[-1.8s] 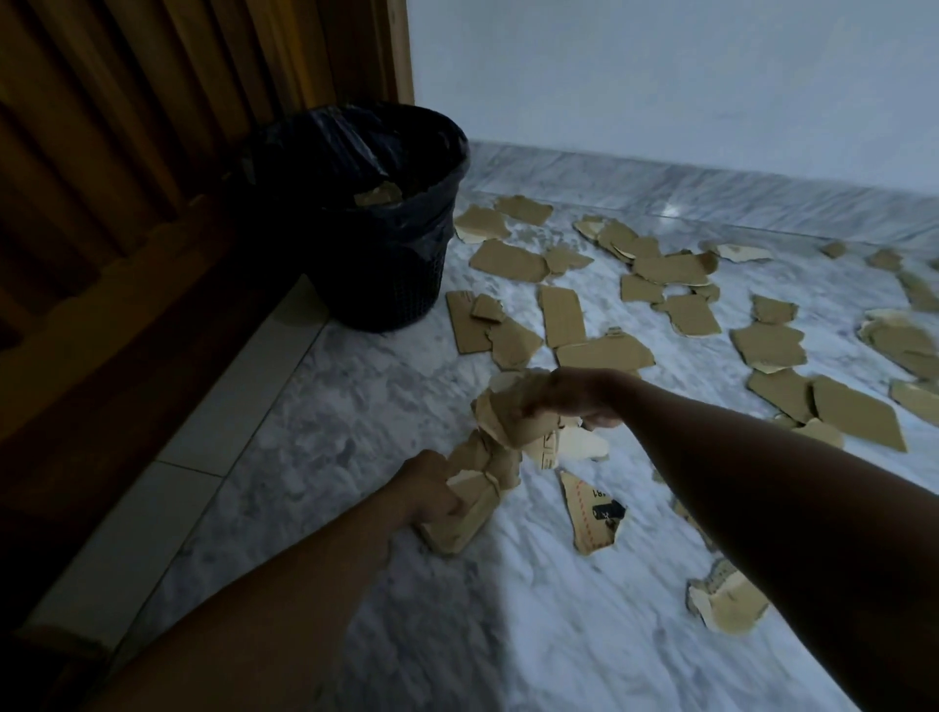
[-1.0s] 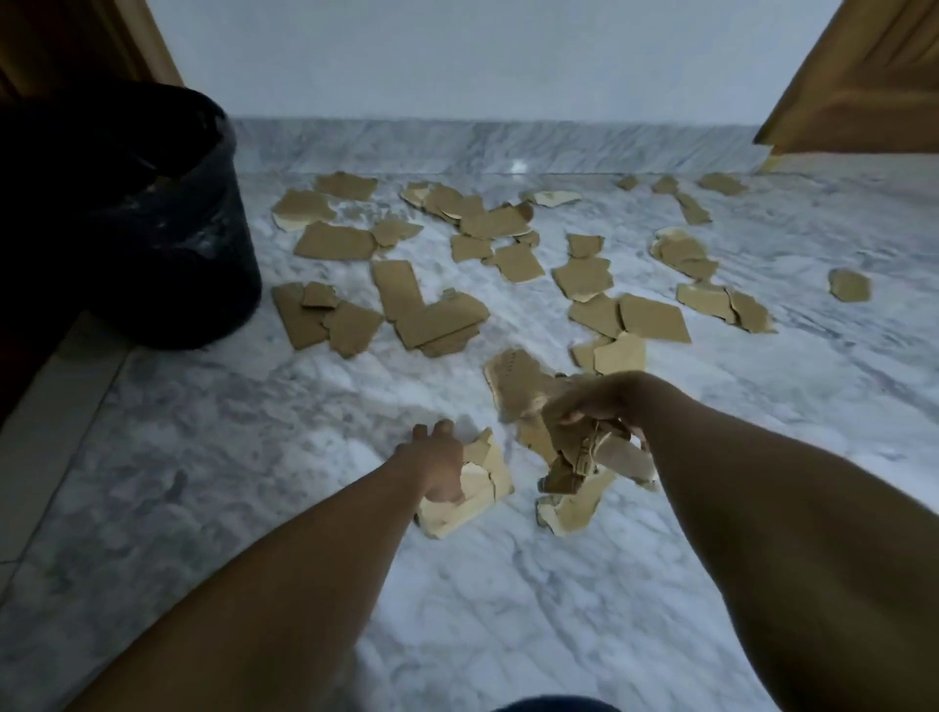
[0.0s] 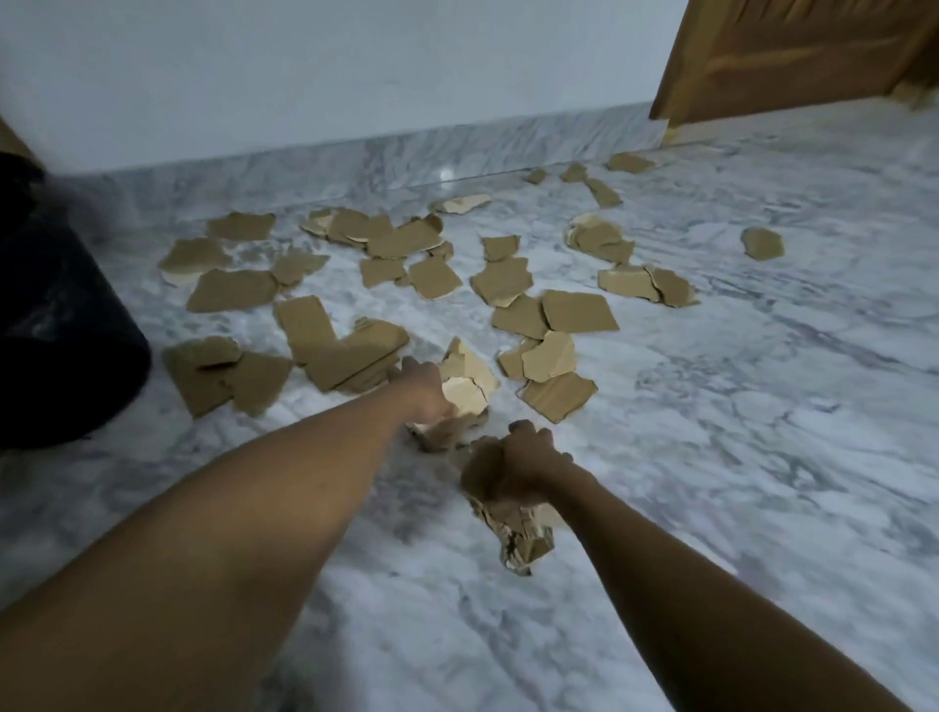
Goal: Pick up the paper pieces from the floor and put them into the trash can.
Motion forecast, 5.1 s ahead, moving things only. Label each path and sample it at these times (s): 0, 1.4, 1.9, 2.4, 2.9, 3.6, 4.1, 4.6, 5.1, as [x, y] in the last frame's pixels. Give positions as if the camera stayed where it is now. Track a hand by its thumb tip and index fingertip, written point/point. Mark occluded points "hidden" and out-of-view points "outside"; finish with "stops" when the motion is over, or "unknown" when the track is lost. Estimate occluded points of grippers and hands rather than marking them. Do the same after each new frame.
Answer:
bunch of pale cardboard scraps: [459, 393] [457, 401] [520, 402] [530, 366] [526, 374] [518, 416] [426, 430] outside outside
bunch of printed cardboard scraps: [511, 506] [556, 472] [628, 472] [615, 346] [577, 343] [576, 410] [519, 414] [155, 138] outside
left hand: [460, 408]/[429, 375] [473, 400]/[445, 394] [530, 408]/[492, 385] [510, 373]/[511, 356] [525, 384]/[520, 345] [511, 395]/[517, 369] [415, 436]/[410, 396] outside outside
right hand: [482, 497]/[504, 451] [534, 453]/[545, 411] [603, 456]/[628, 452] [606, 341]/[616, 319] [548, 340]/[570, 314] [549, 394]/[569, 382] [489, 394]/[506, 377] [89, 65]/[122, 72] outside

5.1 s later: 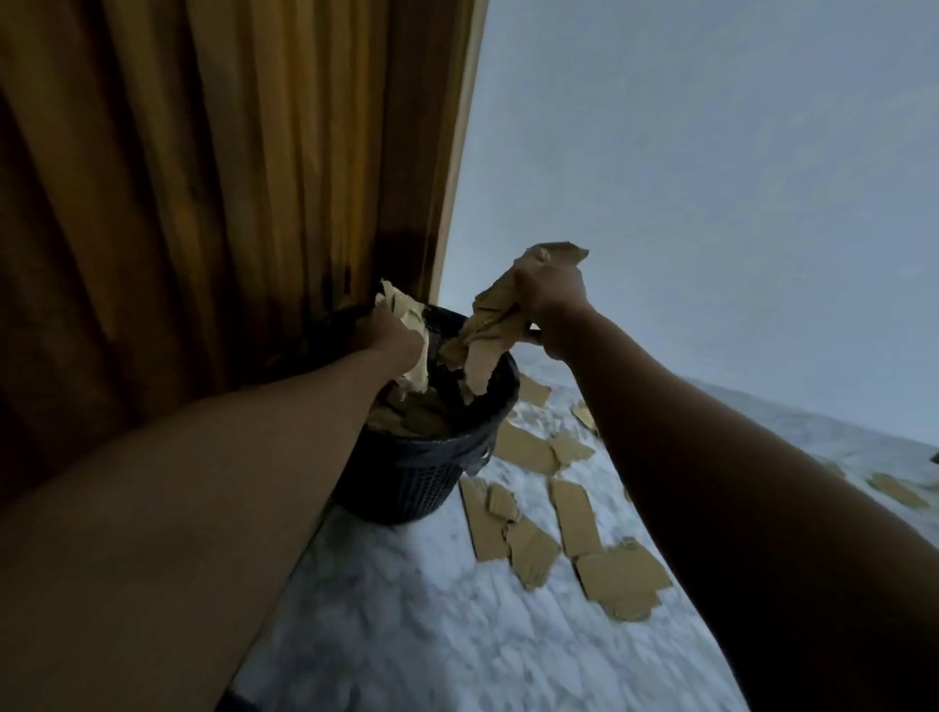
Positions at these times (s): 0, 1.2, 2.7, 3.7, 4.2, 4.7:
stack of brown cardboard scraps: [506, 529] [506, 529] [524, 547] [512, 540] [548, 450] [518, 486]
stack of long cardboard scraps: [622, 577] [622, 577] [627, 600] [579, 541] [603, 536] [601, 531]
left hand: [411, 334]/[373, 307] [538, 361]/[528, 355] [542, 557]/[545, 538] [517, 535]/[510, 516] [547, 448]/[542, 444] [526, 482]/[498, 470]
right hand: [524, 268]/[518, 277] [557, 410]/[563, 410] [618, 606]/[615, 565] [564, 530]/[589, 499] [590, 522]/[616, 506] [589, 518]/[608, 504]

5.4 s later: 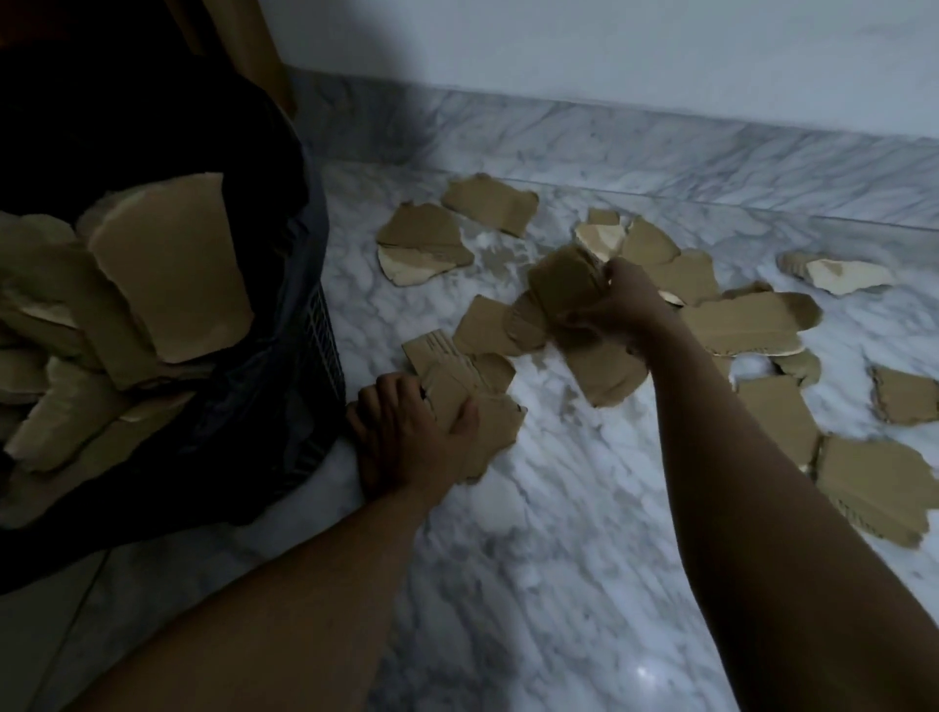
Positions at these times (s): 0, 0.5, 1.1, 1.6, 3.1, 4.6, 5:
stack of brown cardboard scraps: [467, 399] [464, 401] [450, 314] [437, 253] [430, 291] outside hidden
stack of long cardboard scraps: [587, 323] [516, 344] [568, 370] [566, 371] [564, 349] outside hidden
left hand: [470, 403]/[421, 404] [470, 399]/[422, 405] [443, 315]/[408, 318] [430, 247]/[385, 263] [431, 296]/[397, 299] unknown
right hand: [559, 318]/[589, 288] [485, 344]/[516, 310] [543, 350]/[572, 344] [541, 352]/[566, 340] [543, 338]/[560, 291] unknown

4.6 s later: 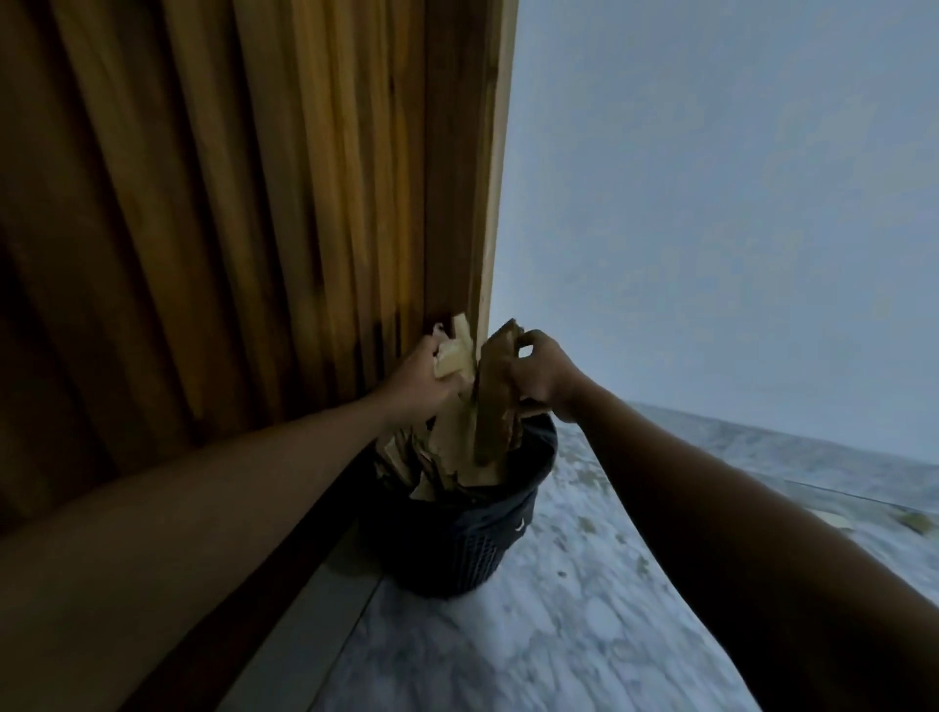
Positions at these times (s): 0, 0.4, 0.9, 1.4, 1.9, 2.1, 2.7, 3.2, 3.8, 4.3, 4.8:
black mesh trash can with liner: [455, 506] [455, 506] [467, 489] [728, 434] outside outside outside outside outside stops
left hand: [464, 373]/[450, 347] [439, 423]/[413, 395] [394, 437]/[390, 418] [672, 421]/[657, 404] outside outside outside outside outside outside outside
right hand: [498, 351]/[509, 349] [534, 434]/[548, 437] [541, 467]/[534, 472] [887, 459]/[875, 462] outside outside outside outside outside outside outside

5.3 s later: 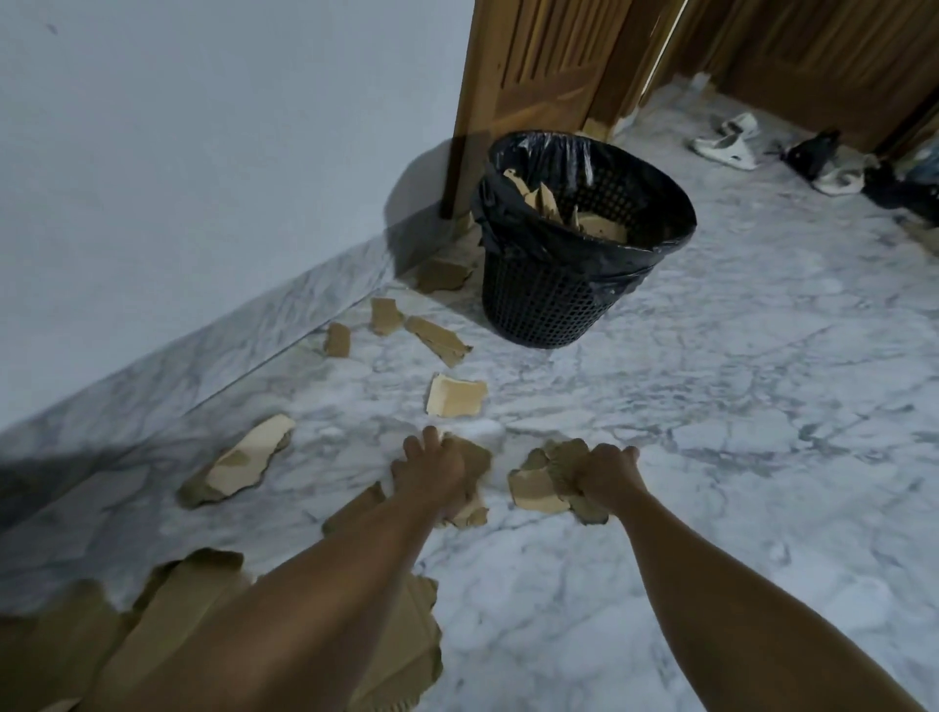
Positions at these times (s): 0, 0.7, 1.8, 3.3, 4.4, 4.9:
bunch of torn cardboard scraps: [461, 479] [475, 431] [389, 412] [392, 400] [387, 399] [384, 398]
bunch of corrugated cardboard scraps: [558, 480] [560, 495] [492, 414] [434, 291] [412, 332] [452, 378]
left hand: [459, 473]/[447, 442] [471, 439]/[463, 409] [401, 401]/[355, 367] [391, 378]/[354, 379] [388, 378]/[355, 382] [406, 371]/[357, 361]
right hand: [577, 478]/[589, 469] [548, 515]/[552, 466] [490, 411]/[505, 416] [403, 286]/[435, 264] [394, 330]/[405, 320] [432, 365]/[466, 355]

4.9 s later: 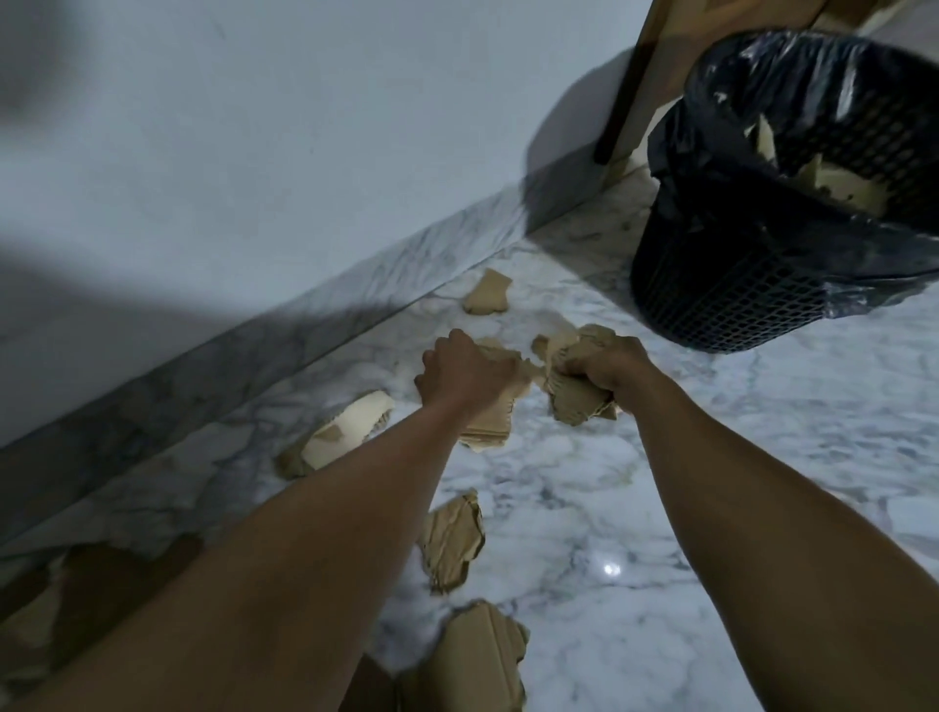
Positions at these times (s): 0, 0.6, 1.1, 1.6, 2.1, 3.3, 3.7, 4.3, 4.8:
bunch of torn cardboard scraps: [493, 393] [446, 397] [443, 393] [436, 387] [239, 602] [89, 672] [149, 636] [223, 566] [281, 524]
bunch of corrugated cardboard scraps: [577, 376] [531, 348] [510, 332] [551, 462] [558, 507] [320, 592] [378, 544] [450, 559] [458, 636]
left hand: [523, 365]/[467, 341] [472, 379]/[409, 337] [481, 382]/[406, 325] [471, 372]/[438, 353] [308, 555]/[296, 519] [130, 671]/[100, 619] [186, 640]/[126, 546] [232, 538]/[222, 512] [306, 495]/[306, 466]
right hand: [555, 358]/[598, 348] [518, 346]/[520, 315] [489, 371]/[479, 321] [522, 447]/[549, 414] [511, 517]/[549, 493] [288, 593]/[327, 559] [333, 536]/[362, 507] [421, 548]/[449, 534] [422, 643]/[452, 605]

